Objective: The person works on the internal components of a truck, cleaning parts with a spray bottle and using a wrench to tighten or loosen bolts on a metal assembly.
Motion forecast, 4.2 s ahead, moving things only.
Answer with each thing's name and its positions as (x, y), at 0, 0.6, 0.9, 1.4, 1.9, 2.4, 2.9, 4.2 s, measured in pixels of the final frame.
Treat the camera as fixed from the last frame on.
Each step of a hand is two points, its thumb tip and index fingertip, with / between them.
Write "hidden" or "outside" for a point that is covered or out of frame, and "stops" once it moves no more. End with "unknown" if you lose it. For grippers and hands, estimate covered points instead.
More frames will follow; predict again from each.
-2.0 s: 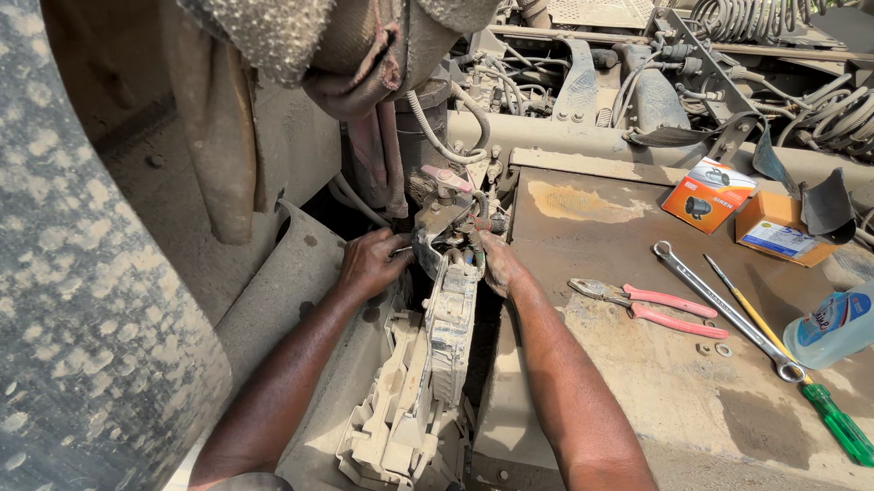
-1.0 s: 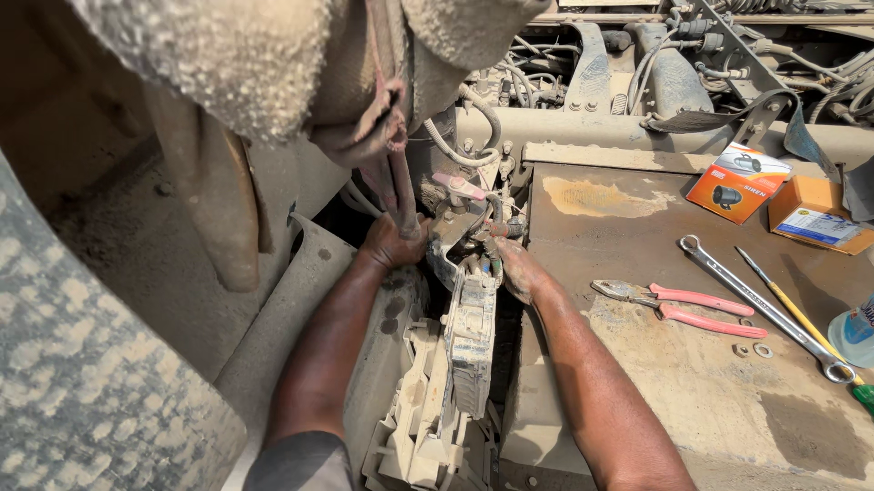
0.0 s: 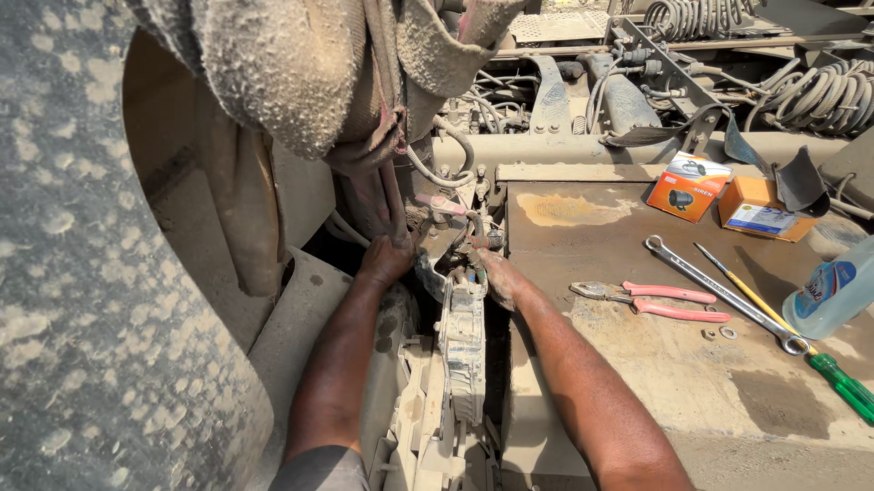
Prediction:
small silver wrench: hidden (407, 249) (399, 271) (402, 278) (406, 277) (410, 270) hidden (402, 264)
left hand: (413, 239)/(409, 239) (403, 262)/(405, 262) (411, 275)/(395, 284) (413, 283)/(409, 268) (420, 279)/(415, 268) (419, 273)/(415, 262) (409, 254)/(406, 252) (403, 273)/(396, 264)

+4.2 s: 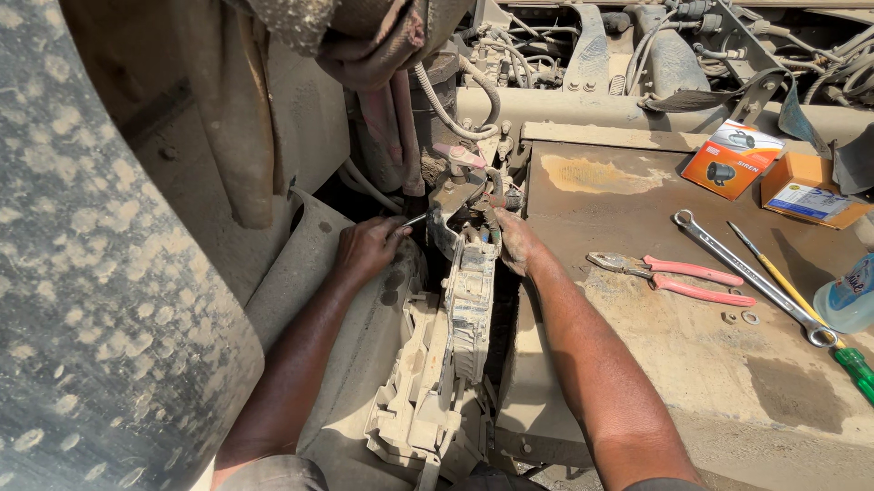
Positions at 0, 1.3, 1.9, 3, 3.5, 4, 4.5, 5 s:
left hand: (410, 232)/(404, 222) (429, 207)/(425, 200) (421, 228)/(405, 224) (422, 228)/(421, 215) (420, 223)/(421, 213) (425, 199)/(427, 190) (418, 224)/(383, 234) (408, 237)/(402, 229)

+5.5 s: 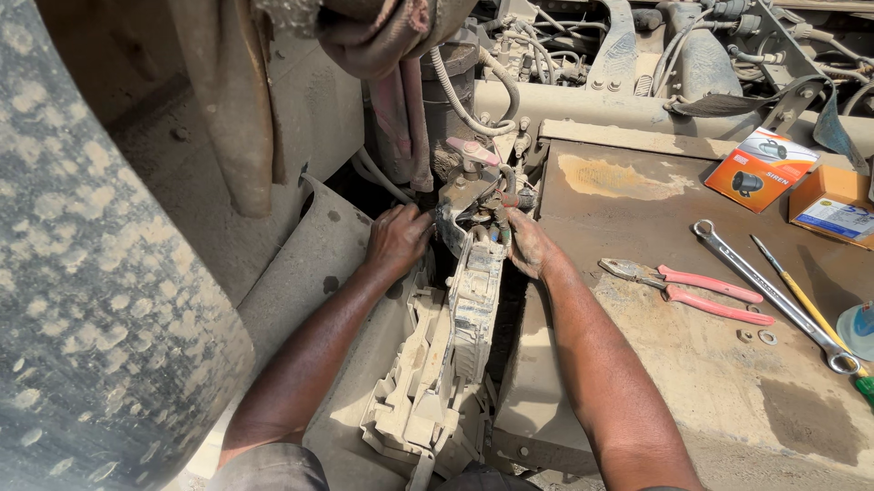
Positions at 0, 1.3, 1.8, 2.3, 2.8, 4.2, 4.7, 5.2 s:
left hand: (427, 231)/(427, 220) (430, 224)/(436, 206) (427, 216)/(431, 204) (437, 190)/(436, 186) (433, 193)/(434, 194) (420, 218)/(421, 217) (404, 212)/(395, 243) (412, 248)/(411, 239)

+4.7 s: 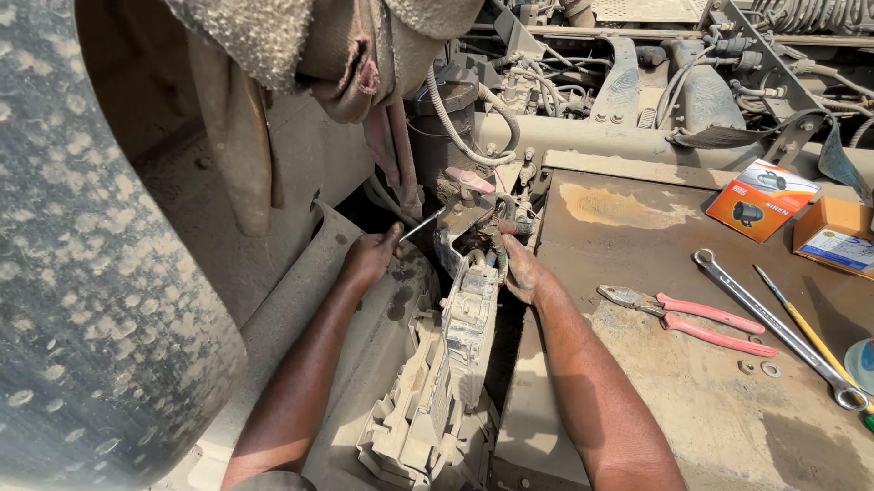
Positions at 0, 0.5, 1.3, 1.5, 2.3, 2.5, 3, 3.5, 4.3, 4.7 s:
small silver wrench: (418, 226) (420, 250) (423, 244) (428, 240) (424, 241) (423, 242) (420, 242) (426, 241) hidden hidden
left hand: (406, 231)/(397, 260) (413, 264)/(412, 256) (435, 250)/(433, 237) (437, 248)/(436, 231) (444, 216)/(440, 217) (433, 224)/(434, 218) (409, 254)/(410, 244) (426, 250)/(434, 236) (431, 241)/(434, 225) (436, 236)/(436, 225)

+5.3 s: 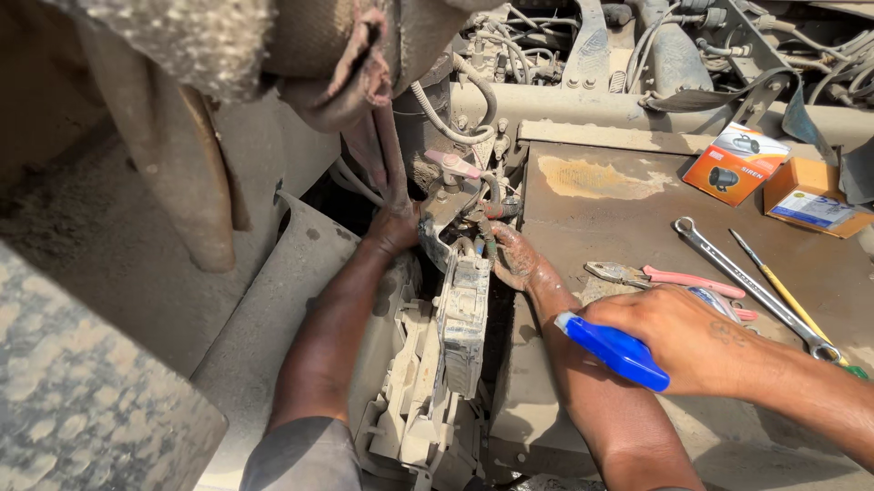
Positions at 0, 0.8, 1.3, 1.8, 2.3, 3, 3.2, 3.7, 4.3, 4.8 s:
left hand: (421, 205)/(415, 205) (402, 257)/(396, 244) (412, 250)/(409, 232) (413, 238)/(413, 226) (421, 216)/(423, 207) (401, 238)/(385, 250) (390, 255)/(384, 252) (413, 256)/(414, 244) (416, 244)/(413, 231) (416, 255)/(414, 244)
right hand: (544, 293)/(535, 281) (563, 364)/(556, 334) (560, 375)/(553, 337) (562, 353)/(557, 329) (561, 334)/(563, 319) (553, 360)/(557, 332) (555, 363)/(554, 331) (558, 363)/(561, 334) (550, 337)/(543, 308) (546, 313)/(542, 295)

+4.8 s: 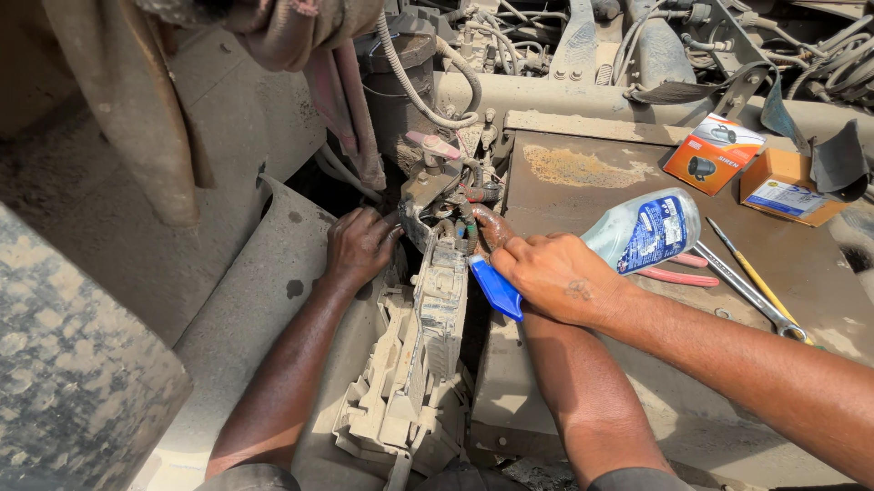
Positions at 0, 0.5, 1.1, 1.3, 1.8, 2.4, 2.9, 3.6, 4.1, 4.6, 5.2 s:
small silver wrench: (391, 229) (380, 226) (372, 225) (374, 226) hidden hidden hidden (384, 229) (388, 231) stops
left hand: (396, 232)/(394, 221) (391, 231)/(385, 220) (381, 229)/(376, 218) (383, 229)/(378, 217) (388, 223)/(383, 202) (402, 201)/(402, 188) (370, 230)/(371, 215) (383, 240)/(380, 222) (392, 242)/(382, 232) (393, 240)/(385, 229) (394, 236)/(389, 225)
right hand: (517, 280)/(512, 262) (516, 266)/(505, 245) (496, 248)/(488, 228) (499, 252)/(481, 227) (508, 249)/(481, 215) (515, 248)/(495, 221) (494, 263)/(459, 223) (459, 207)/(444, 214) stops

